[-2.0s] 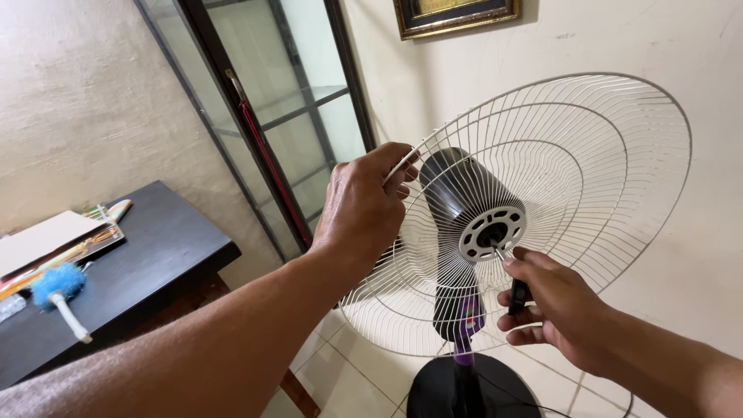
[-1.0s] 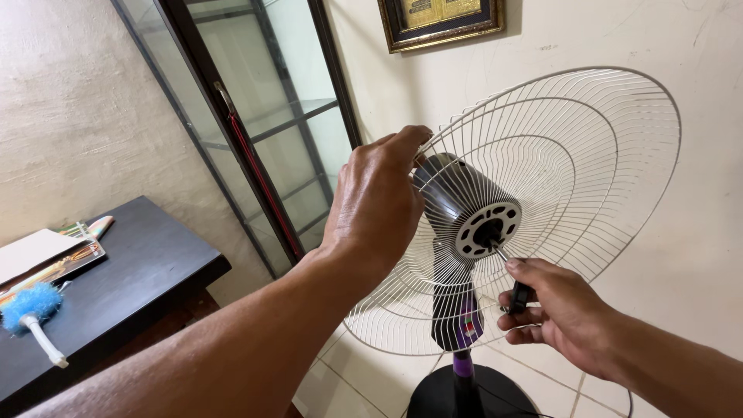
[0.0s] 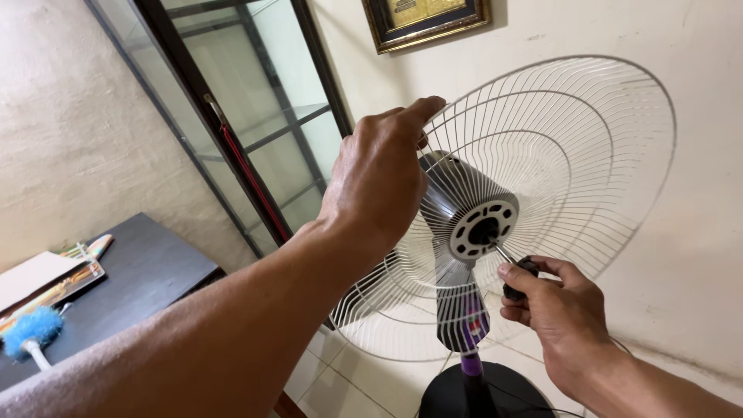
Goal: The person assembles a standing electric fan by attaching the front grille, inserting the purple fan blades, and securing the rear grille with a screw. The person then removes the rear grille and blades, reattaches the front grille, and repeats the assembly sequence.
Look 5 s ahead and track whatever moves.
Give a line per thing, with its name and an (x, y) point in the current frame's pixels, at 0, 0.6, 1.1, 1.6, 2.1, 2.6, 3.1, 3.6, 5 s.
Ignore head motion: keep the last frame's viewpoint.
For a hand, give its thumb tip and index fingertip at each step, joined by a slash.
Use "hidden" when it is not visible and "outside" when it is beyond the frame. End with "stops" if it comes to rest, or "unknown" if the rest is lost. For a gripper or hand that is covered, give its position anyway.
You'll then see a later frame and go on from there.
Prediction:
white wire rear fan grille: (506, 207) (501, 211) (504, 208) (502, 210) (502, 207) (503, 207) (505, 212) (506, 215) (491, 237)
black grille lock nut: (520, 280) (512, 288) (496, 251) (473, 240) (478, 243) (481, 238) (478, 242) (479, 241) (479, 261)
left hand: (394, 158)/(438, 102) (398, 162)/(439, 101) (395, 181)/(434, 109) (389, 182)/(434, 117) (385, 182)/(425, 114) (384, 183)/(424, 118) (388, 184)/(430, 124) (400, 221)/(356, 165) (324, 315)/(340, 299)
right hand: (505, 269)/(523, 269) (492, 280)/(525, 278) (479, 253)/(512, 251) (478, 226)/(492, 238) (488, 230)/(483, 262) (493, 234)/(501, 242) (500, 236)/(493, 252) (497, 237)/(489, 254) (487, 264)/(477, 275)

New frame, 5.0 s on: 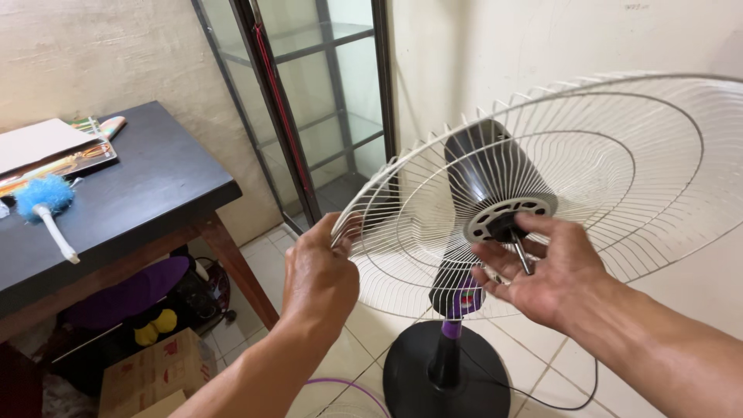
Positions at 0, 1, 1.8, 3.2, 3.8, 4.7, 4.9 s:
purple fan blades: hidden outside outside outside outside (622, 393) (631, 327)
left hand: (340, 232)/(358, 223) (356, 263)/(305, 226) outside outside outside outside/(599, 366) (579, 415)/(630, 322)
right hand: (523, 225)/(507, 235) (546, 260)/(524, 284) outside outside outside (649, 380)/outside (690, 348)/(615, 358)

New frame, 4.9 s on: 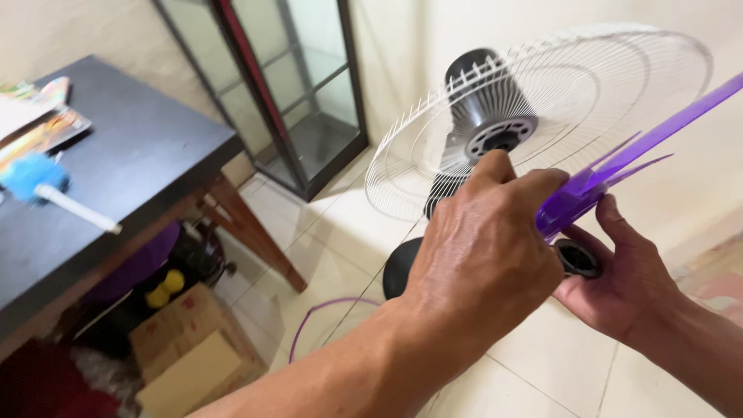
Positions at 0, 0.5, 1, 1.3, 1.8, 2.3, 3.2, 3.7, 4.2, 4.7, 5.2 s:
white wire rear fan grille: (522, 116) (522, 116) (522, 116) (522, 116) (503, 113) (518, 102) stops
purple fan blades: (571, 200) (517, 186) (513, 188) (507, 182) (502, 165) (506, 137) (517, 146) (513, 145) (510, 144) (510, 142) (508, 137)
black blade cap: (576, 259) (519, 217) (518, 199) (513, 195) (507, 182) (517, 169) (516, 180) (508, 171) (508, 165) (507, 161) (503, 152)
left hand: (541, 242)/(568, 188) (433, 222)/(468, 173) (414, 126)/(367, 46) (430, 100)/(389, 13) (393, 105)/(432, 52) (472, 174)/(480, 157) (505, 140)/(481, 159) (498, 141)/(476, 160) (494, 141)/(471, 158) (492, 142)/(470, 157) (490, 139)/(466, 149)
right hand: (608, 207)/(563, 226) (564, 166)/(520, 182) (520, 175)/(529, 179) (520, 169)/(524, 176) (525, 144)/(503, 158) (541, 123)/(503, 141) (528, 177)/(520, 169) (514, 177)/(507, 173) (509, 180)/(503, 180) (501, 174)/(496, 169) (518, 167)/(513, 162)

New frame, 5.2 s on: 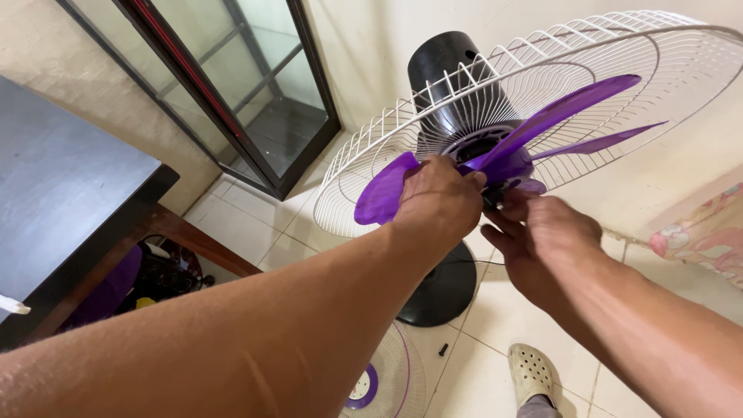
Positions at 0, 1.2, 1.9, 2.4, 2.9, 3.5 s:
left hand: (482, 174)/(455, 182) (488, 178)/(463, 191) (490, 184)/(469, 195) (488, 184)/(471, 199) (488, 181)/(465, 191) (490, 178)/(466, 188)
right hand: (516, 201)/(510, 196) (513, 196)/(503, 191) (518, 191)/(503, 193) (503, 187)/(489, 184) (510, 206)/(503, 203) (554, 207)/(546, 199)

